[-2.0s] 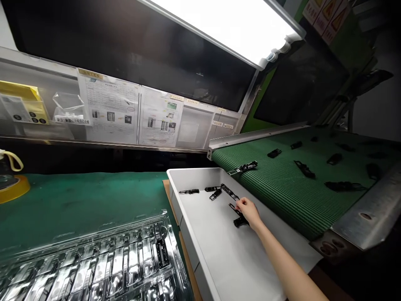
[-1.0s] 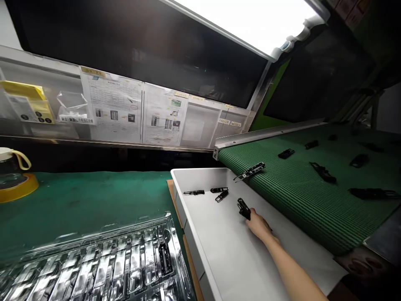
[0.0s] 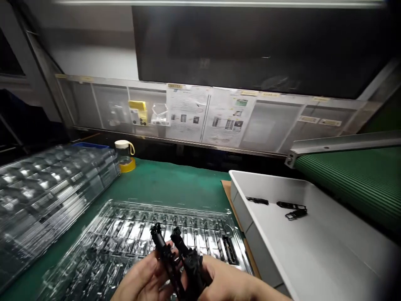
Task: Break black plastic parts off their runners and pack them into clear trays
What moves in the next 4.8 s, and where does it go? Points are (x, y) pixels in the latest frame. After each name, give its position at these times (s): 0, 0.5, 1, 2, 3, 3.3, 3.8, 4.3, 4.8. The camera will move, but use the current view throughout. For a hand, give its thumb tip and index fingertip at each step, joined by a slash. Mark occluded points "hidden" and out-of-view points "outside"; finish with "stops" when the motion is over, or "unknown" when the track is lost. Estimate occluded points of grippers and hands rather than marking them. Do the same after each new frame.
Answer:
bunch of black plastic parts: (182, 263) (176, 266) (173, 261) (162, 286) (163, 289) (159, 293) (166, 292) (172, 289) (172, 295)
left hand: (158, 255)/(169, 244) (161, 262)/(162, 282) (167, 273)/(159, 261) (163, 280)/(156, 279) (165, 280)/(163, 271) (167, 283)/(170, 270) (166, 287)/(166, 277) (166, 277)/(169, 266) (166, 273)/(165, 283)
right hand: outside (180, 277)/(173, 266) (184, 251)/(184, 249) (198, 240)/(202, 250) (178, 294)/(185, 276) (173, 295)/(171, 260) (179, 262)/(184, 269) (178, 261)/(176, 266) (177, 260)/(177, 269)

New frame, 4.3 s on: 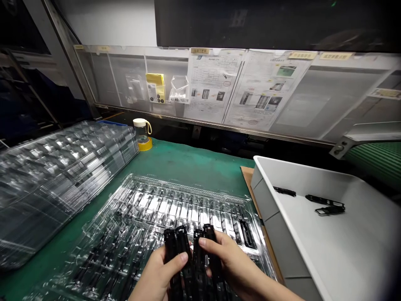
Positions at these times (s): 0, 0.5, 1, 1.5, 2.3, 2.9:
bunch of black plastic parts: (193, 262) (193, 266) (192, 273) (193, 275) (196, 265) (191, 237)
left hand: (188, 250)/(189, 241) (188, 247)/(187, 255) (191, 249)/(191, 248) (191, 251)/(192, 251) (193, 267)/(199, 267) (177, 238)/(179, 240)
right hand: (200, 239)/(197, 242) (199, 238)/(198, 245) (199, 235)/(199, 243) (200, 236)/(201, 246) (203, 275)/(193, 265) (221, 227)/(225, 235)

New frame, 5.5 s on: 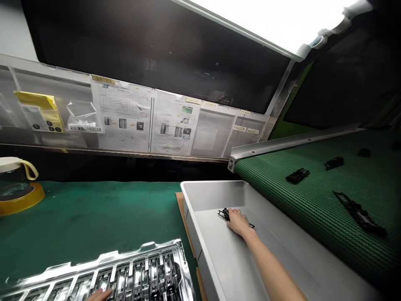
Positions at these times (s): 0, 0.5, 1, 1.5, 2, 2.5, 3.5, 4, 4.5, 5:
bunch of black plastic parts: (233, 217) (188, 257) outside outside outside outside outside outside outside outside
right hand: (226, 216)/(227, 213) (189, 243)/(174, 241) outside unknown

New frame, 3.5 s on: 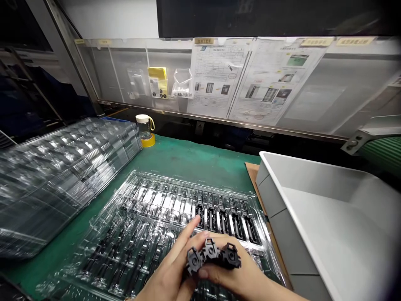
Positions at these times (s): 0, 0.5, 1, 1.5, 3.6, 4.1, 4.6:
bunch of black plastic parts: (211, 255) (209, 257) (185, 247) (184, 199) (177, 209) stops
bunch of black plastic parts: hidden hidden hidden hidden (354, 229) (343, 220) (212, 223)
left hand: (204, 256)/(207, 230) (199, 240)/(196, 219) (188, 226)/(196, 231) (192, 200)/(190, 194) unknown
right hand: (198, 270)/(189, 265) (198, 267)/(193, 266) (203, 288)/(180, 251) (219, 222)/(210, 208) (371, 222)/(367, 221) (340, 217)/(336, 216) (222, 227)/(213, 223)

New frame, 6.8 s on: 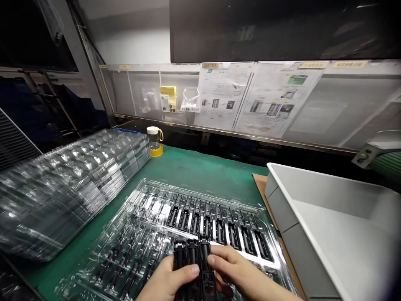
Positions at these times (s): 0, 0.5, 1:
bunch of black plastic parts: (194, 269) (194, 273) (195, 290)

